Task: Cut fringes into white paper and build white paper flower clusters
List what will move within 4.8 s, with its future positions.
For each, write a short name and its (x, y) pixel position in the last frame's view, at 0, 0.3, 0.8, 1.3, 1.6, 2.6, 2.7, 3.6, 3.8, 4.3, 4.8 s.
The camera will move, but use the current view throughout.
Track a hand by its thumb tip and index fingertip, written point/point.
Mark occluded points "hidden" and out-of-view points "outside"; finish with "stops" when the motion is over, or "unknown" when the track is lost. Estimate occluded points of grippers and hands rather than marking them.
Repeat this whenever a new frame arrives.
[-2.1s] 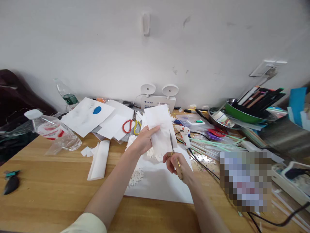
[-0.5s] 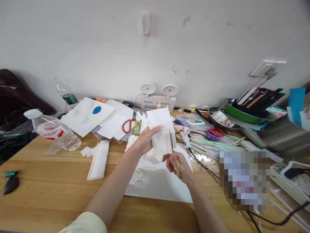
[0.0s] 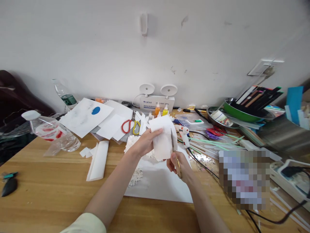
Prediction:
left hand: (163, 130)/(166, 128) (164, 131)/(167, 128) (165, 132)/(167, 129) (159, 126)/(169, 130) (159, 126)/(164, 128) (159, 126)/(163, 127) (159, 125)/(162, 127) (168, 133)/(171, 134) (168, 133)/(171, 134) (163, 127)/(167, 128) (162, 127)/(166, 128)

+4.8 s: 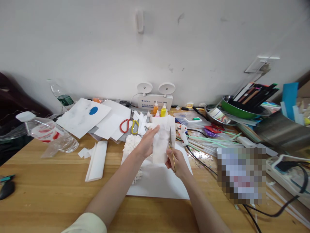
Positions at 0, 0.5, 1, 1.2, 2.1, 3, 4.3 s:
gold-handled scissors: (172, 150) (171, 150) (174, 150) (176, 150) (175, 150) (177, 149) (183, 144)
white paper sheet: (162, 138) (162, 138) (163, 141) (165, 142) (164, 142) (166, 142) (167, 148)
left hand: (160, 126)/(164, 127) (160, 125)/(163, 127) (163, 129)/(166, 132) (166, 130)/(169, 133) (163, 128)/(166, 132) (167, 130)/(171, 134) (170, 133)/(175, 135)
right hand: (166, 148)/(168, 162) (164, 149)/(167, 160) (170, 148)/(169, 162) (173, 147)/(170, 160) (170, 147)/(170, 162) (173, 146)/(172, 165) (187, 141)/(173, 157)

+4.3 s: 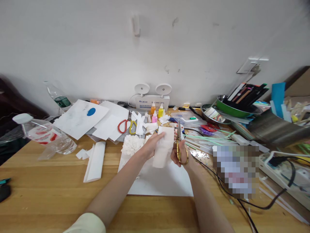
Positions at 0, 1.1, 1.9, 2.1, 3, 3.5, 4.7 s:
gold-handled scissors: (180, 142) (209, 144) (219, 145) (221, 146) (199, 143) (182, 146) (163, 154)
white paper sheet: (164, 146) (181, 147) (195, 148) (199, 148) (174, 148) (157, 131) (152, 127)
narrow white paper strip: hidden hidden (164, 212) (149, 175) hidden hidden hidden
left hand: (167, 132)/(171, 134) (164, 139)/(169, 137) (161, 205)/(162, 207) (157, 177)/(159, 177) (164, 144)/(172, 149) (153, 122)/(157, 120) (151, 121)/(157, 117)
right hand: (184, 140)/(170, 156) (192, 142)/(194, 144) unknown

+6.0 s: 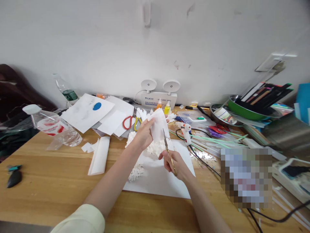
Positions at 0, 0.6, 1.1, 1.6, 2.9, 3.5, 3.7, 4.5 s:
white paper sheet: (159, 126) (158, 126) (160, 127) (163, 132) (162, 132) (163, 130) (164, 133) (165, 132)
left hand: (158, 118)/(163, 112) (157, 118)/(162, 113) (158, 118)/(165, 114) (163, 122)/(171, 120) (162, 123)/(170, 118) (161, 122)/(168, 118) (163, 123)/(171, 119) (167, 125)/(174, 122)
right hand: (162, 150)/(164, 165) (162, 151)/(161, 162) (166, 151)/(162, 165) (168, 149)/(165, 164) (165, 149)/(163, 161) (167, 150)/(164, 164) stops

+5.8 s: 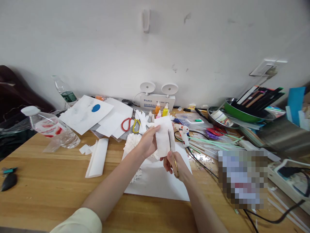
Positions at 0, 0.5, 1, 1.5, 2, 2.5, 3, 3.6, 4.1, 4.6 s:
white paper sheet: (164, 136) (164, 137) (164, 137) (164, 135) (161, 135) (159, 131) (159, 129) (165, 133) (166, 135) (168, 136)
left hand: (162, 126)/(169, 124) (162, 126)/(169, 125) (163, 126)/(167, 125) (163, 126)/(166, 127) (157, 124)/(161, 125) (156, 122)/(163, 120) (159, 123)/(165, 122) (163, 127)/(170, 126) (166, 128)/(171, 132) (171, 133)/(172, 131)
right hand: (168, 150)/(168, 171) (170, 152)/(169, 170) (171, 153)/(171, 168) (165, 153)/(169, 164) (167, 150)/(164, 161) (170, 151)/(164, 163) (171, 151)/(167, 165) (170, 151)/(170, 166) (171, 149)/(167, 161) (171, 149)/(168, 161)

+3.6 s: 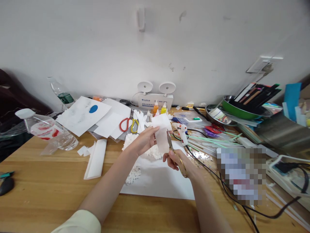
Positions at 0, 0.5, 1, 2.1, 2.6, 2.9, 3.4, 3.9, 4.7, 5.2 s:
white paper sheet: (162, 132) (164, 135) (165, 135) (165, 138) (165, 138) (163, 138) (162, 138) (162, 138) (163, 140) (165, 142)
left hand: (161, 126)/(167, 126) (164, 128)/(169, 131) (168, 132)/(170, 130) (166, 128)/(167, 131) (164, 127)/(165, 129) (162, 126)/(164, 130) (163, 125)/(167, 128) (162, 125)/(165, 129) (165, 127)/(169, 129) (170, 131)/(174, 131)
right hand: (168, 150)/(168, 165) (168, 149)/(166, 160) (169, 148)/(166, 161) (167, 148)/(166, 160) (165, 148)/(168, 159) (164, 149)/(167, 161) (163, 149)/(166, 159) (162, 149)/(165, 161) stops

